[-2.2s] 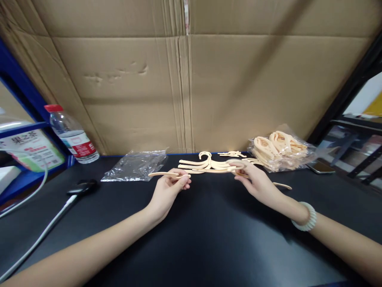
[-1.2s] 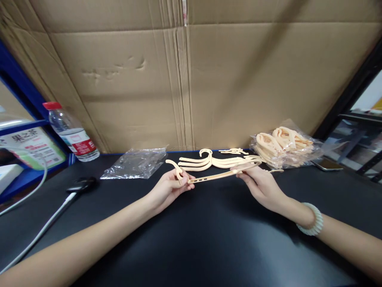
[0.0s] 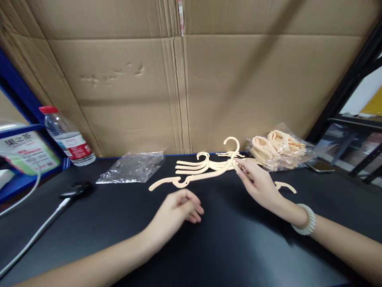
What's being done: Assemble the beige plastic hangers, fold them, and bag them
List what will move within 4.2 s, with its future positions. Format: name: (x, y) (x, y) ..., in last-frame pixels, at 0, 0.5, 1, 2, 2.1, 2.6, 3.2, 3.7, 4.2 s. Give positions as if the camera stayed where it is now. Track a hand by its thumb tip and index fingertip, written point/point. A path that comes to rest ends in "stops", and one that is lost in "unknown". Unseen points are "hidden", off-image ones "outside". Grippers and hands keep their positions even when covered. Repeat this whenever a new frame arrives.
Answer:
beige plastic hanger: (231, 163) (219, 187) (214, 185) (213, 181) stops
beige hanger end piece: hidden hidden hidden hidden hidden hidden hidden (205, 166) (193, 187)
left hand: (199, 203)/(200, 207) (211, 239)/(217, 212) (210, 234)/(211, 205) (207, 229)/(218, 213) (207, 231)/(221, 218) (208, 233)/(222, 224) (208, 235)/(221, 224) (206, 201)/(207, 187) (204, 194)/(199, 198)
right hand: (238, 171)/(232, 162) (229, 192)/(222, 189) (231, 190)/(227, 191) (231, 180)/(231, 185) (234, 177)/(232, 181) (240, 151)/(235, 151) (224, 153)/(225, 154) (206, 162)/(202, 168) (216, 167)/(216, 169)

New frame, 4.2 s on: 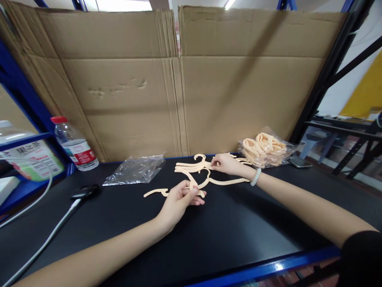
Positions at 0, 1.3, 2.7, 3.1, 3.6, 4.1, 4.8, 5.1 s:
beige plastic hanger body: (204, 166) (234, 162) (232, 168) (233, 168) (233, 172) (226, 168) (222, 163) (209, 182)
beige hanger end piece: (192, 183) (171, 168) (180, 179) (179, 177) (178, 178) (173, 180) (168, 185) (160, 214)
left hand: (201, 187)/(198, 192) (187, 175)/(185, 177) (194, 187)/(186, 190) (192, 185)/(185, 187) (191, 191)/(183, 187) (191, 185)/(181, 186) (215, 229)/(217, 230) (211, 230)/(219, 211)
right hand: (211, 167)/(211, 168) (237, 170)/(235, 171) (237, 175)/(232, 172) (238, 173)/(234, 172) (238, 175)/(233, 174) (236, 177)/(230, 172) (231, 175)/(225, 168) (222, 191)/(216, 190)

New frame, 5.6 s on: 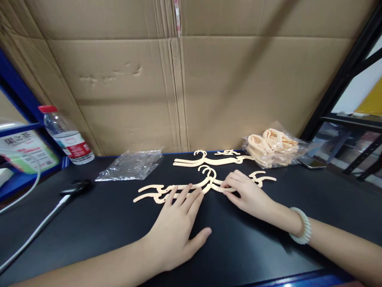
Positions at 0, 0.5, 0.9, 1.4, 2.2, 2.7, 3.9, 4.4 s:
beige plastic hanger body: (211, 185) (209, 179) stops
beige hanger end piece: (156, 198) (157, 195) (161, 192) (157, 189) stops
left hand: (208, 230)/(208, 196) (206, 223)/(204, 191) (204, 220)/(205, 190) (203, 223)/(217, 209) (203, 221)/(215, 208) (202, 221)/(217, 209) (202, 223)/(215, 212) (200, 200)/(202, 180)
right hand: (227, 189)/(223, 191) (229, 184)/(220, 182) (229, 180)/(223, 181) (226, 190)/(218, 189) (223, 204)/(214, 203) (223, 204)/(214, 202) (218, 153)/(219, 154) (207, 149)/(208, 154)

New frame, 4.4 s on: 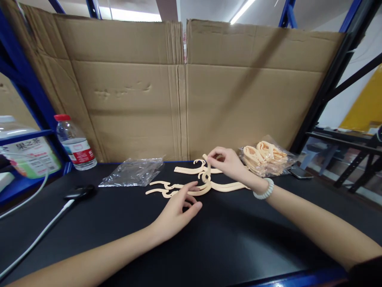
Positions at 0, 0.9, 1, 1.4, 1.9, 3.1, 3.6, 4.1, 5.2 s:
beige plastic hanger body: (202, 169) (203, 168) (203, 163) (217, 153) (224, 173) (222, 186) (217, 174) (216, 173) (212, 185)
beige hanger end piece: (207, 170) (188, 184) (188, 183) (178, 177) (164, 178) (168, 187) (159, 187) (166, 195) (164, 198)
left hand: (200, 205)/(202, 187) (200, 197)/(197, 195) (199, 196)/(196, 196) (194, 187)/(190, 188) (177, 182)/(174, 186) (181, 200)/(172, 198) (180, 193)/(172, 193) (198, 244)/(207, 242) (195, 240)/(204, 215)
right hand: (207, 158)/(208, 163) (213, 170)/(214, 171) (213, 167)/(214, 168) (226, 164)/(221, 159) (231, 181)/(228, 181) (232, 191)/(224, 188) (231, 186)/(223, 181) (228, 184)/(221, 181) (228, 189)/(223, 190)

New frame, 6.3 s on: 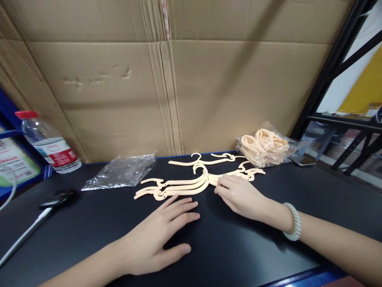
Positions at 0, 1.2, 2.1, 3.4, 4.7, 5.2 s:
beige plastic hanger body: (198, 162) (198, 162) (198, 162) (197, 154) (227, 167) (225, 174)
beige hanger end piece: (224, 155) (224, 155) (222, 150) (163, 194) (143, 178) (147, 186)
left hand: (188, 249)/(201, 218) (185, 250)/(201, 221) (189, 237)/(201, 210) (171, 192)/(166, 191) (165, 189)/(164, 191) (166, 191)/(165, 195)
right hand: (222, 191)/(220, 195) (234, 160)/(229, 165) (220, 152)/(220, 153) (217, 158)/(214, 160) (240, 178)/(234, 175) (240, 180)/(233, 178)

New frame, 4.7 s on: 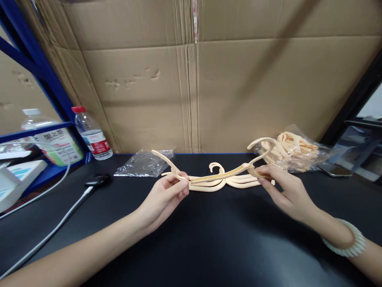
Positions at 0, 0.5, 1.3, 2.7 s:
beige plastic hanger body: (248, 166) (248, 172) (248, 177) (226, 176)
beige hanger end piece: (173, 167) (176, 174) (179, 179) (174, 192)
left hand: (189, 179)/(187, 181) (190, 181)/(188, 185) (193, 187)/(189, 189) (209, 249)/(223, 240)
right hand: (261, 178)/(255, 175) (261, 180)/(254, 177) (261, 182)/(253, 180) (250, 189)/(242, 188)

